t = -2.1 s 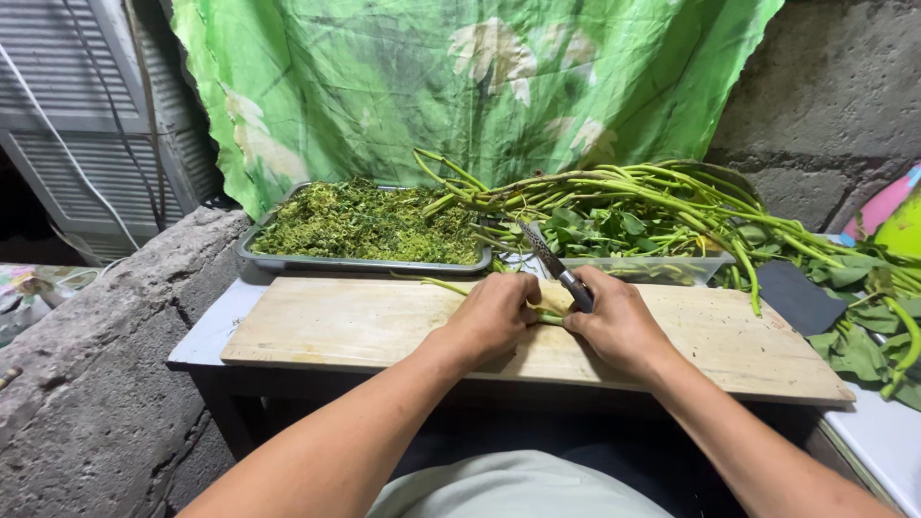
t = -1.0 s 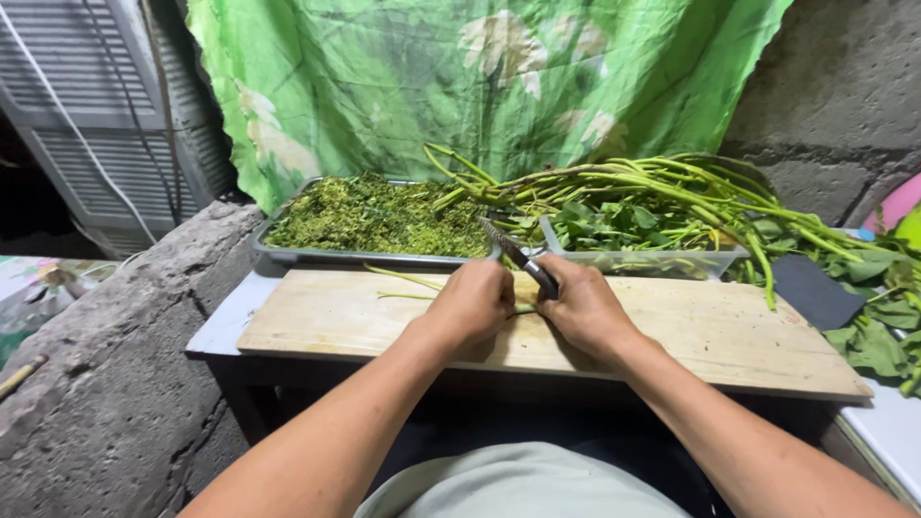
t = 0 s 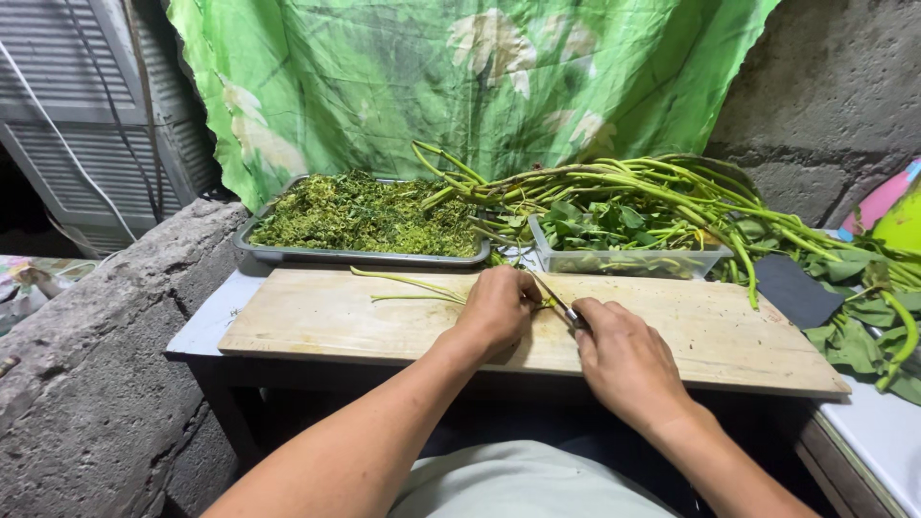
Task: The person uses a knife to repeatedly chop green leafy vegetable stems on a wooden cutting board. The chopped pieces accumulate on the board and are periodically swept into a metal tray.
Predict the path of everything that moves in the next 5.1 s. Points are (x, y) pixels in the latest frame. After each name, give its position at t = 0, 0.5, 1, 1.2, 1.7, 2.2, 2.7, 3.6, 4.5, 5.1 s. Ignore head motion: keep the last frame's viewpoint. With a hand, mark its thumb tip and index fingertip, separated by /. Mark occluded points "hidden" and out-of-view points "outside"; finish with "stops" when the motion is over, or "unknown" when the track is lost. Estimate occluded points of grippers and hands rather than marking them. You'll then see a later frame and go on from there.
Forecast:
left hand: (530, 300)/(539, 296) (535, 303)/(541, 299) (536, 305)/(544, 300) (535, 303)/(544, 299) (535, 301)/(543, 296) (543, 303)/(553, 304) stops
right hand: (582, 331)/(580, 305) (582, 337)/(574, 316) (596, 355)/(583, 326) (583, 345)/(572, 323) (595, 350)/(584, 326) (594, 336)/(587, 317) (581, 316)/(570, 305) (592, 344)/(583, 327) (577, 309)/(569, 298) (577, 311)/(570, 301)

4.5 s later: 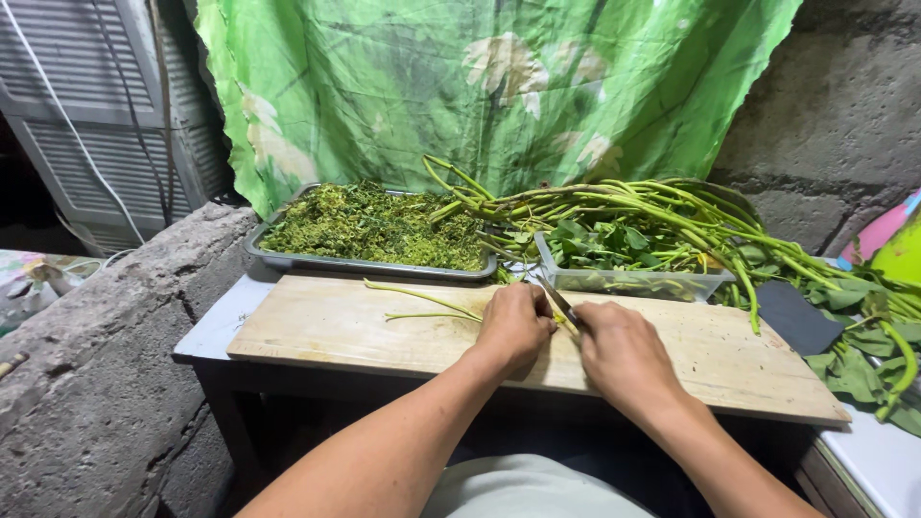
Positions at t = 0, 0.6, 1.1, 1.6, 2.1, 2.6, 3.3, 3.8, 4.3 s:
black-handled knife: (566, 307) (564, 308) (560, 328) (564, 333) (573, 333) (568, 321) (570, 320) (555, 304) (555, 330)
right hand: (583, 327)/(574, 315) (582, 329)/(575, 318) (573, 332)/(566, 324) (586, 359)/(580, 346) (593, 360)/(588, 347) (583, 337)/(575, 328) (590, 345)/(584, 331) (570, 326)/(565, 319) (564, 332)/(561, 325)

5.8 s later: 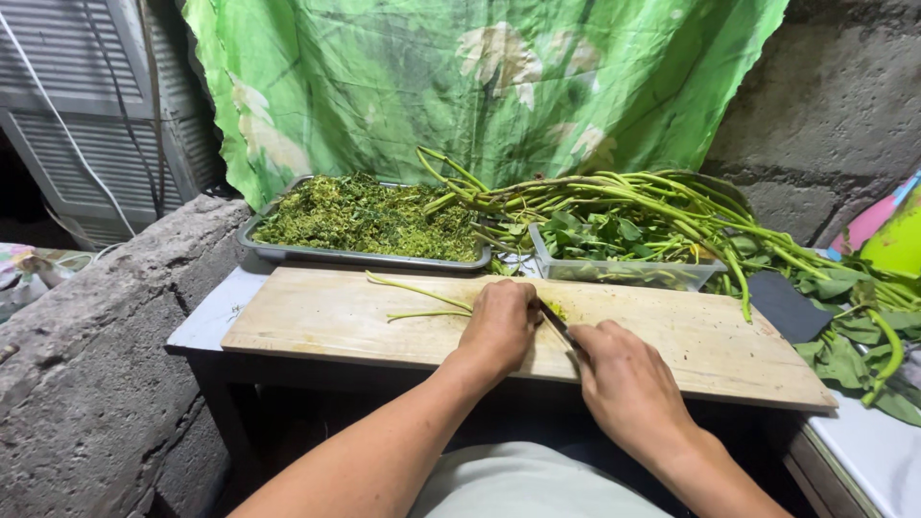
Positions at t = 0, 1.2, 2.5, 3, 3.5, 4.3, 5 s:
black-handled knife: (560, 327) (553, 316) (557, 327) (552, 310) (542, 303) (553, 320) (555, 326)
right hand: (583, 356)/(575, 336) (577, 345)/(570, 327) (582, 360)/(572, 338) (568, 333)/(563, 317) (557, 320)/(550, 317) (575, 347)/(569, 331) (576, 357)/(569, 337)

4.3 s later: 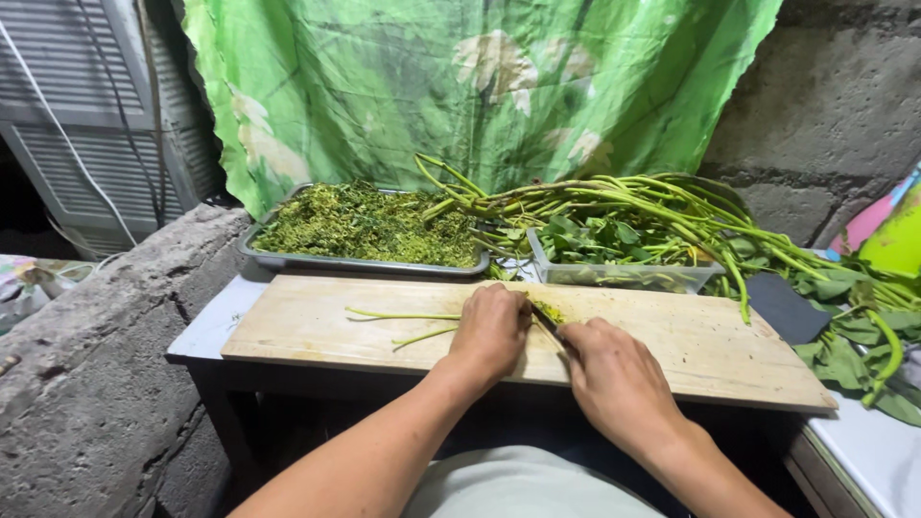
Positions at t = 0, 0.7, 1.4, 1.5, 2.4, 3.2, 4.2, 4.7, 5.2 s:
black-handled knife: (551, 325) (553, 332) (556, 337) (546, 326) (545, 310) (551, 333) (538, 306) (533, 318) (544, 327)
right hand: (572, 353)/(567, 336) (575, 362)/(567, 342) (579, 373)/(571, 347) (567, 359)/(561, 338) (567, 338)/(561, 322) (575, 365)/(565, 344) (558, 330)/(551, 320) (547, 335)/(542, 323) (564, 357)/(560, 347)

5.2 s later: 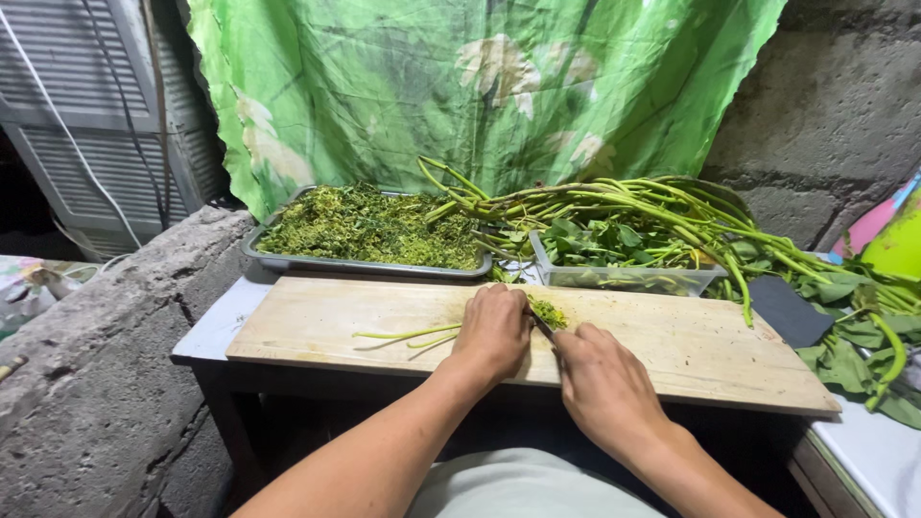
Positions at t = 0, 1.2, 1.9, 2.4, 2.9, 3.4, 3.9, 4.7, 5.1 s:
black-handled knife: (545, 328) (550, 333) (546, 325) (552, 324) (543, 307) (536, 318) (546, 329) (539, 317) (551, 328)
right hand: (565, 358)/(561, 348) (572, 361)/(564, 347) (568, 358)/(562, 347) (573, 353)/(568, 334) (556, 326)/(553, 314) (550, 336)/(547, 333) (568, 357)/(559, 337) (559, 343)/(552, 332) (579, 360)/(572, 348)

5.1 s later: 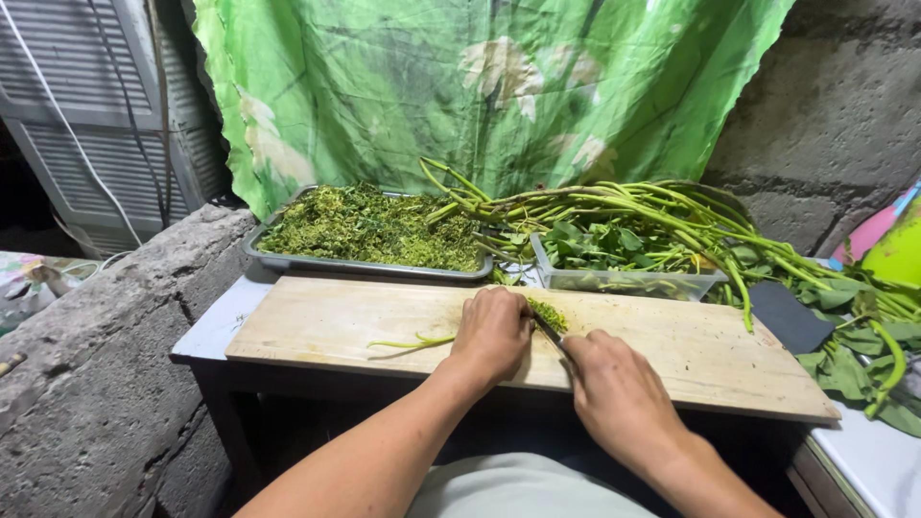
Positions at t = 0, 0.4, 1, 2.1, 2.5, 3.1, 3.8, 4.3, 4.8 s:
black-handled knife: (551, 334) (545, 315) (539, 308) (546, 332) (550, 326) (550, 327) (548, 325) (536, 313) (535, 324)
right hand: (580, 367)/(572, 354) (560, 333)/(557, 322) (558, 331)/(552, 322) (567, 362)/(562, 352) (570, 351)/(568, 339) (571, 352)/(568, 342) (568, 353)/(565, 340) (552, 337)/(549, 331) (551, 348)/(546, 334)

